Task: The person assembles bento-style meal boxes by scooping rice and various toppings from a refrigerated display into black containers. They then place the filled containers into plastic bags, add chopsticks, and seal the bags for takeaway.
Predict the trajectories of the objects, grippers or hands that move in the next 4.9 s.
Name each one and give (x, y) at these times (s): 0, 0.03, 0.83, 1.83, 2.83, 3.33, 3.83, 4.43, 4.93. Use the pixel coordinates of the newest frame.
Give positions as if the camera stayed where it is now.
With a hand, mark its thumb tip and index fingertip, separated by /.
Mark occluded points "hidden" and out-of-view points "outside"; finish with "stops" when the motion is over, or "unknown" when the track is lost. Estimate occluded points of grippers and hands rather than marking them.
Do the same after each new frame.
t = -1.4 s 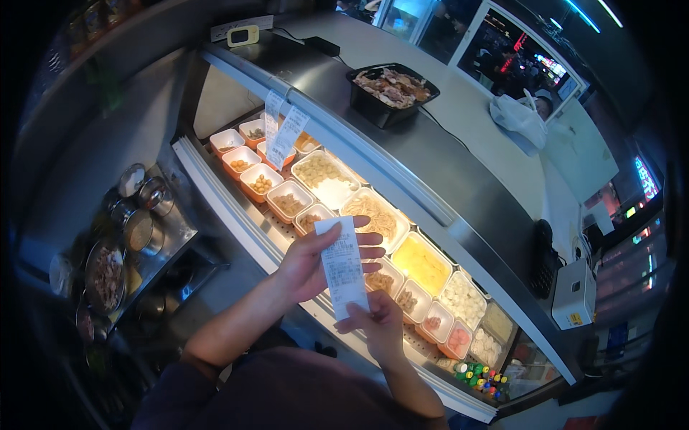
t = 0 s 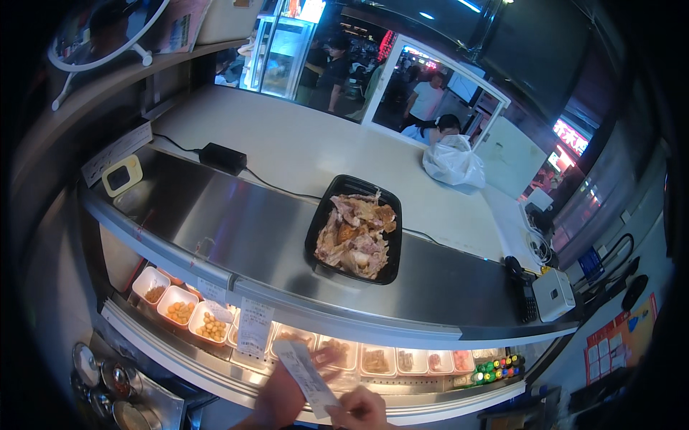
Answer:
white paper order receipt: (305, 376) (303, 372) (296, 340) hidden hidden (282, 328) stops
left hand: (286, 344)/(307, 341) (295, 357)/(313, 348) (292, 341)/(309, 345) outside unknown
right hand: (328, 407)/(337, 407) (323, 404)/(331, 401) (310, 403)/(315, 400) outside unknown

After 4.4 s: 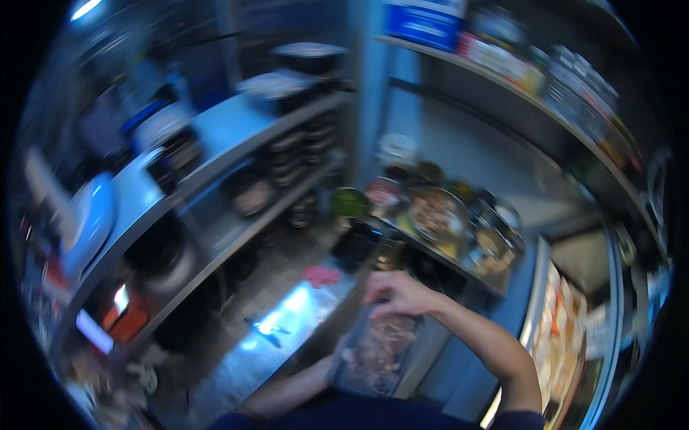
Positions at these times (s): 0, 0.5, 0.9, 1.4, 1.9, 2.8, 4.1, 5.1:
shallow black container of chicken: (378, 353) (341, 336) (332, 311) (260, 312) (276, 326) hidden hidden hidden
clear plastic lid: (379, 348) (322, 336) (318, 312) (254, 265) hidden hidden hidden hidden
left hand: (368, 326)/(395, 328) (322, 314)/(343, 311) (297, 297)/(319, 289) (241, 303)/(266, 292) (256, 312)/(281, 305) (545, 397)/(540, 404) (534, 395)/(533, 394) (550, 391)/(555, 385)
right hand: (374, 319)/(370, 303) (311, 301)/(311, 290) (313, 282)/(320, 277) (270, 264)/(272, 254) (279, 274)/(281, 262) unknown

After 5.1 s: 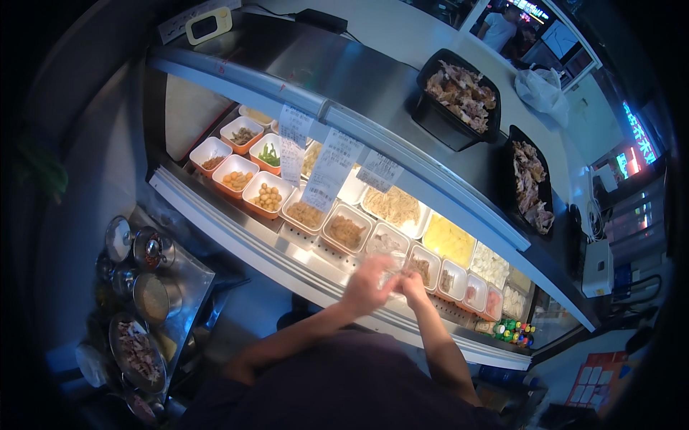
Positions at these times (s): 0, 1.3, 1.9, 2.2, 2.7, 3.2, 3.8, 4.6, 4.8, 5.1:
white paper order receipt: (379, 172) hidden (410, 281) (365, 207) (369, 187) stops
left hand: (393, 280)/(388, 262) (412, 285)/(406, 253) (363, 263)/(377, 247) (351, 219)/(365, 225) (362, 203)/(373, 205) (385, 300)/(383, 283) (414, 295)/(417, 289) (415, 312)/(415, 309) (419, 312)/(419, 310) (412, 291)/(411, 289)
right hand: (396, 275)/(398, 267) (409, 269)/(408, 263) (430, 255)/(430, 249) (423, 243)/(423, 223) (405, 284)/(413, 281) (401, 277)/(399, 281) (425, 279)/(412, 273) (453, 273)/(442, 255) (440, 269)/(434, 251) (401, 282)/(404, 265)

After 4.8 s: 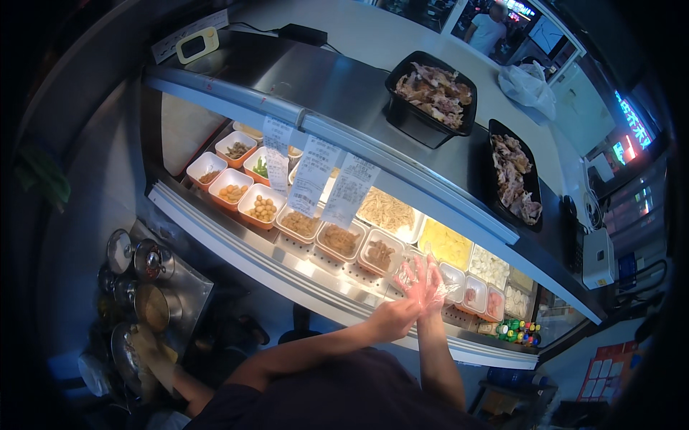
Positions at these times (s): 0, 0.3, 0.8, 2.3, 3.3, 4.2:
shallow black container of chicken: (515, 175) (515, 175) (515, 175) (515, 175) (517, 186) (403, 285)
left hand: (415, 316)/(415, 313) (407, 294)/(406, 292) (406, 313)/(413, 304) (407, 330)/(412, 326) (490, 194)/(479, 180) (381, 321)/(372, 315)
right hand: (436, 271)/(430, 255) (397, 287)/(400, 270) (382, 295)/(385, 273) (365, 297)/(365, 263) (450, 314)/(451, 308) unknown

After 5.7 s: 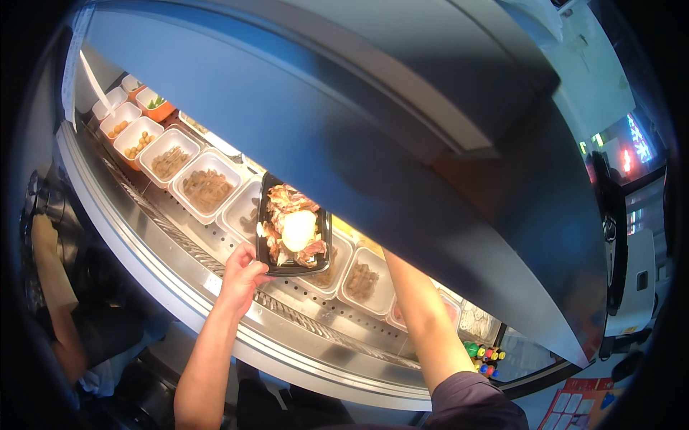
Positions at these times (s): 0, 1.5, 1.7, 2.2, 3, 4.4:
shallow black container of chicken: (293, 226) (297, 225) (307, 229) (359, 213) (364, 186) (394, 195)
handful of yellow potato slices: (298, 229) (298, 232) (309, 239) (354, 217) (367, 194) hidden
handful of white fungus: hidden hidden hidden hidden (440, 174) (381, 198)
left hand: (266, 264)/(261, 255) (269, 268)/(261, 259) (274, 272)/(266, 262) (315, 249)/(310, 242) (338, 217)/(329, 214) (370, 217)/(361, 213)

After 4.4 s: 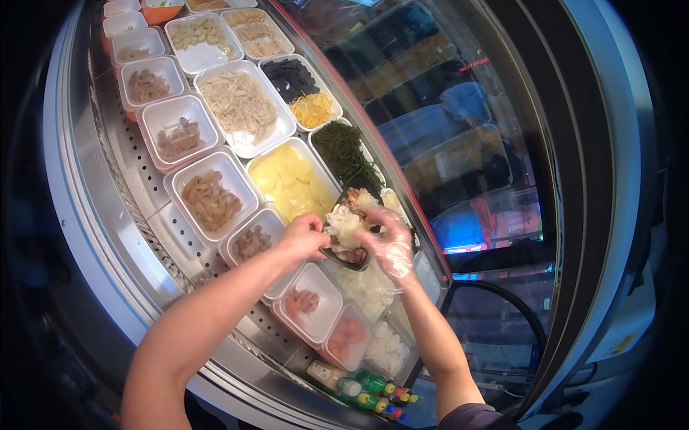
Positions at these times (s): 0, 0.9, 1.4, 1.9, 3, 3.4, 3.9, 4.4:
shallow black container of chicken: (353, 226) (336, 219) (340, 221) (339, 214) (264, 235) (155, 194) (46, 143) (53, 116)
handful of yellow potato slices: hidden (346, 223) (349, 226) (347, 219) hidden hidden (58, 161) (55, 134)
handful of white fungus: (347, 224) (329, 216) (333, 216) (333, 210) (280, 213) (170, 169) (53, 118) (68, 87)
handful of white fungus: hidden (388, 219) (388, 219) (399, 228) (226, 295) (51, 221) (28, 202) (24, 169)
left hand: (328, 239)/(321, 232) (313, 230)/(308, 222) (314, 232)/(308, 225) (313, 226)/(308, 218) (204, 298)/(194, 283) (86, 259)/(78, 235) unknown
right hand: (359, 232)/(368, 214) (402, 213)/(405, 207) (393, 211)/(392, 208) (404, 221)/(406, 213) (228, 285)/(231, 268) (56, 234)/(56, 204) (191, 176)/(196, 168) (340, 278)/(347, 276)

